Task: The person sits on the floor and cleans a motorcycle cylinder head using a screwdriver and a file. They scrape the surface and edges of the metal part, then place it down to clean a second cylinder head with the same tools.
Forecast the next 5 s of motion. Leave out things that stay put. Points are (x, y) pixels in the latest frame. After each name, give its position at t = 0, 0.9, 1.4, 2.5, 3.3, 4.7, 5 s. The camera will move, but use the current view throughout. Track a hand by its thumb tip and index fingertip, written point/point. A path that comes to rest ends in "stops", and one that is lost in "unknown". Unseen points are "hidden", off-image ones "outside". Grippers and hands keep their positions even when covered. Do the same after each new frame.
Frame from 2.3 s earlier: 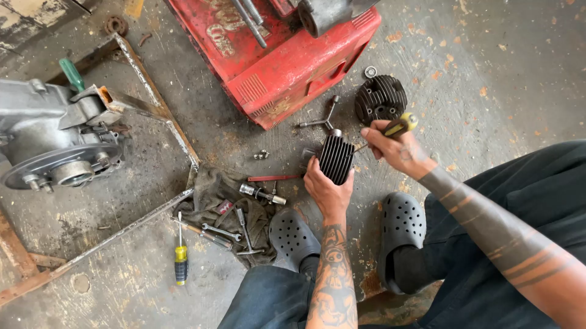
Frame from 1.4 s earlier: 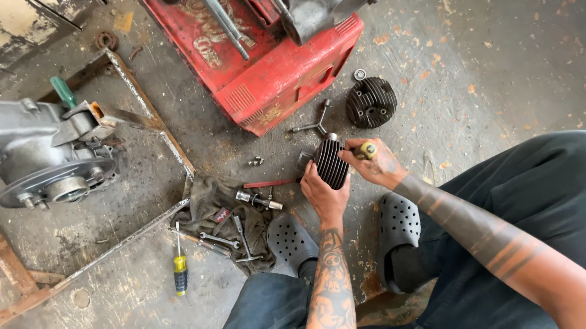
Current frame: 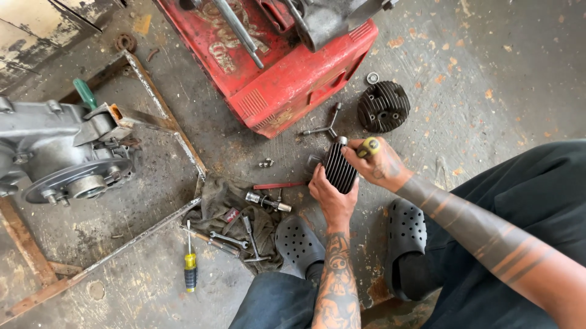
long black and yellow screwdriver: (363, 152) (351, 179) (360, 152) (371, 141) (357, 162) (418, 122) (447, 111)
left hand: (358, 178)/(325, 166) (351, 179)/(326, 164) (360, 176)/(327, 163) (358, 178)/(323, 167) (354, 180)/(322, 168) (356, 185)/(324, 158) (352, 195)/(331, 166)
right hand: (345, 148)/(354, 162) (343, 179)/(347, 179) (347, 150)/(358, 158) (351, 142)/(363, 155) (344, 161)/(352, 166) (395, 117)/(401, 130) (430, 110)/(428, 115)

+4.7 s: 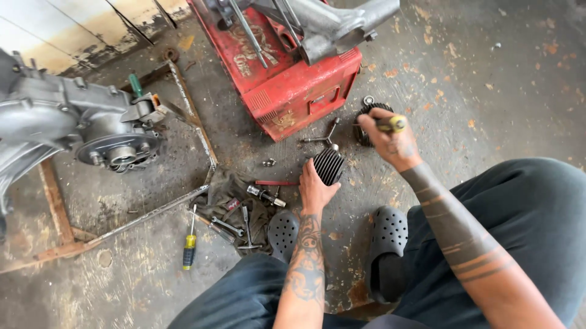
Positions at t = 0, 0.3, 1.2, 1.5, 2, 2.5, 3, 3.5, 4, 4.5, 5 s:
black finned engine cylinder barrel: (327, 166) (329, 177) (460, 295) outside outside (390, 295) (393, 281) (421, 299) (425, 304) (427, 317) outside
long black and yellow screwdriver: (379, 124) (408, 122) (425, 138) (496, 228) (444, 207) (487, 191) (481, 178) (470, 162) outside outside outside
left hand: (337, 186)/(312, 159) (333, 196)/(317, 167) (424, 317)/(495, 293) outside outside outside/(335, 267) outside/(337, 250) outside/(415, 313) outside/(423, 316) outside/(413, 316) outside
right hand: (361, 118)/(366, 130) (394, 119)/(394, 125) (446, 111)/(419, 139) (536, 202)/(479, 231) (467, 195)/(435, 204) (500, 175)/(485, 198) (490, 169)/(475, 185) (487, 151)/(465, 169) outside outside outside

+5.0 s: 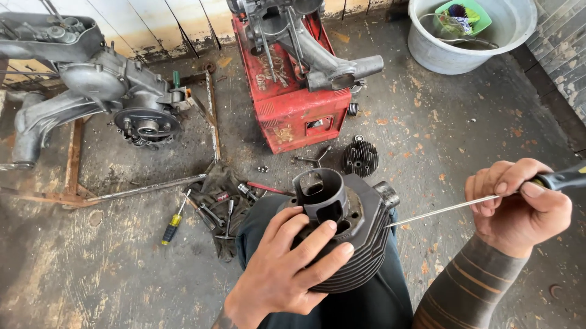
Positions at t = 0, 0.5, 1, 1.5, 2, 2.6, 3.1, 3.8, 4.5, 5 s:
black finned engine cylinder barrel: (342, 233) (338, 220) (335, 218) (335, 217) (336, 214) (331, 215) (328, 206) (333, 209) (335, 215) (335, 213)
long black and yellow screwdriver: (517, 191) (538, 195) (518, 211) (521, 222) (507, 218) (527, 206) (532, 188) (549, 187) (509, 202) (500, 184)
left hand: (335, 279)/(348, 247) (327, 266)/(333, 210) (324, 263)/(327, 203) (325, 264)/(329, 202) (325, 261)/(325, 198) (322, 254)/(314, 198) (323, 248)/(301, 183) (324, 246)/(306, 189) (326, 265)/(324, 215) (322, 262)/(321, 206)
right hand: (532, 189)/(506, 190) (563, 183)/(533, 192) (524, 205)/(503, 211) (566, 218)/(535, 222) (516, 213)/(504, 218) (527, 203)/(520, 206) (517, 182)/(509, 189) (535, 172)/(531, 181) (509, 189)/(499, 198) (497, 168)/(482, 178)

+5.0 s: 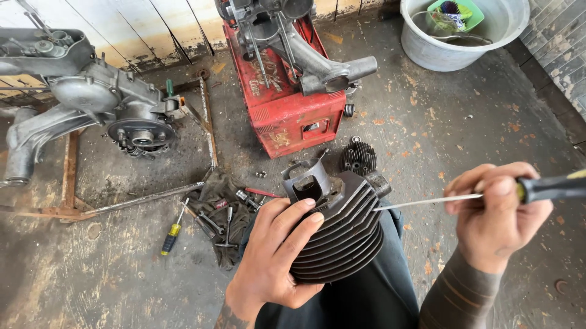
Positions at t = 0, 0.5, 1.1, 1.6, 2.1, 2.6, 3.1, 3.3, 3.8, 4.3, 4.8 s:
black finned engine cylinder barrel: (335, 225) (337, 227) (343, 229) (342, 228) (343, 231) (337, 216) (319, 187) (308, 188) (269, 213) (283, 220) (280, 216)
long black and yellow screwdriver: (504, 193) (515, 183) (499, 192) (508, 196) (528, 169) (545, 166) (529, 164) (490, 197) (383, 203) (394, 201) (394, 201)
thin red-handled brush: (262, 193) (262, 193) (262, 193) (262, 193) (262, 193) (262, 193) (262, 193) (262, 193) (262, 193) (262, 193) (266, 176)
left hand: (323, 275)/(320, 218) (326, 275)/(324, 221) (330, 276)/(330, 224) (332, 278)/(331, 226) (336, 280)/(340, 236) (333, 260)/(318, 200) (314, 206)/(298, 151) (305, 211)/(309, 166) (266, 230)/(271, 200) (277, 237)/(287, 208) (281, 235)/(281, 207)
right hand: (500, 176)/(485, 186) (517, 167)/(502, 181) (495, 181)/(480, 189) (508, 182)/(497, 191) (524, 154)/(515, 169) (559, 155)/(552, 161) (546, 168)/(532, 166) (491, 192)/(488, 190) (384, 202)/(382, 198) (349, 191)/(343, 186) (285, 212)/(285, 205)

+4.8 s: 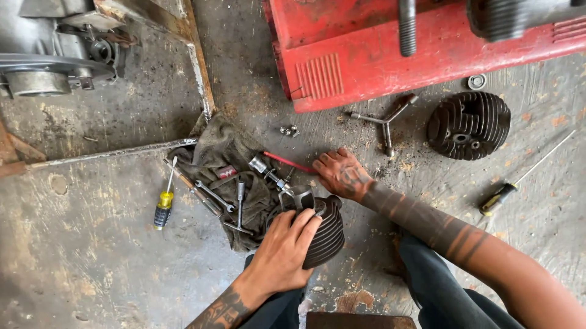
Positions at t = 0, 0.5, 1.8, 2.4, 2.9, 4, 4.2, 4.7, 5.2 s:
black finned engine cylinder barrel: (317, 228) (329, 205) (330, 180) (332, 182) (335, 183) (334, 185) (336, 186) (331, 178) (328, 175)
thin red-handled brush: (295, 164) (449, 181) (417, 191) (411, 193) (418, 176) (419, 166) (403, 174) (408, 178) (411, 173)
left hand: (316, 258)/(319, 217) (320, 231)/(337, 191) (336, 202)/(331, 159) (339, 203)/(327, 163) (341, 202)/(332, 163) (340, 202)/(331, 171) (341, 203)/(333, 171) (338, 198)/(325, 162) (337, 196)/(322, 157)
right hand: (319, 176)/(319, 164) (406, 184)/(411, 177) (389, 190)/(387, 174) (377, 195)/(369, 185) (361, 171)/(359, 172) (377, 172)/(375, 170) (377, 178)/(371, 178) (388, 181)/(380, 183) (387, 184)/(390, 181)

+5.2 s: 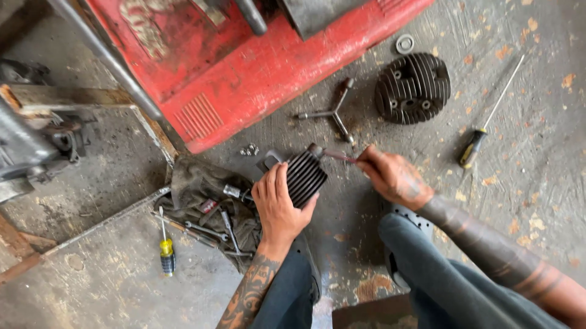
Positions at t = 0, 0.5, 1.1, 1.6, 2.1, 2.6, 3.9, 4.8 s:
thin red-handled brush: (353, 161) (352, 176) (353, 182) (352, 184) (352, 187) (357, 179) (327, 174) (308, 177)
left hand: (317, 193)/(286, 163) (317, 193)/(287, 160) (316, 194)/(287, 159) (319, 196)/(288, 163) (318, 194)/(289, 164) (318, 191)/(288, 161) (316, 191)/(288, 160) (317, 195)/(274, 173)
right hand: (361, 168)/(364, 163) (354, 180)/(355, 178) (357, 187)/(358, 188) (354, 189)/(355, 190) (354, 193)/(355, 194) (361, 184)/(364, 182) (327, 174)/(337, 168) (308, 180)/(316, 171)

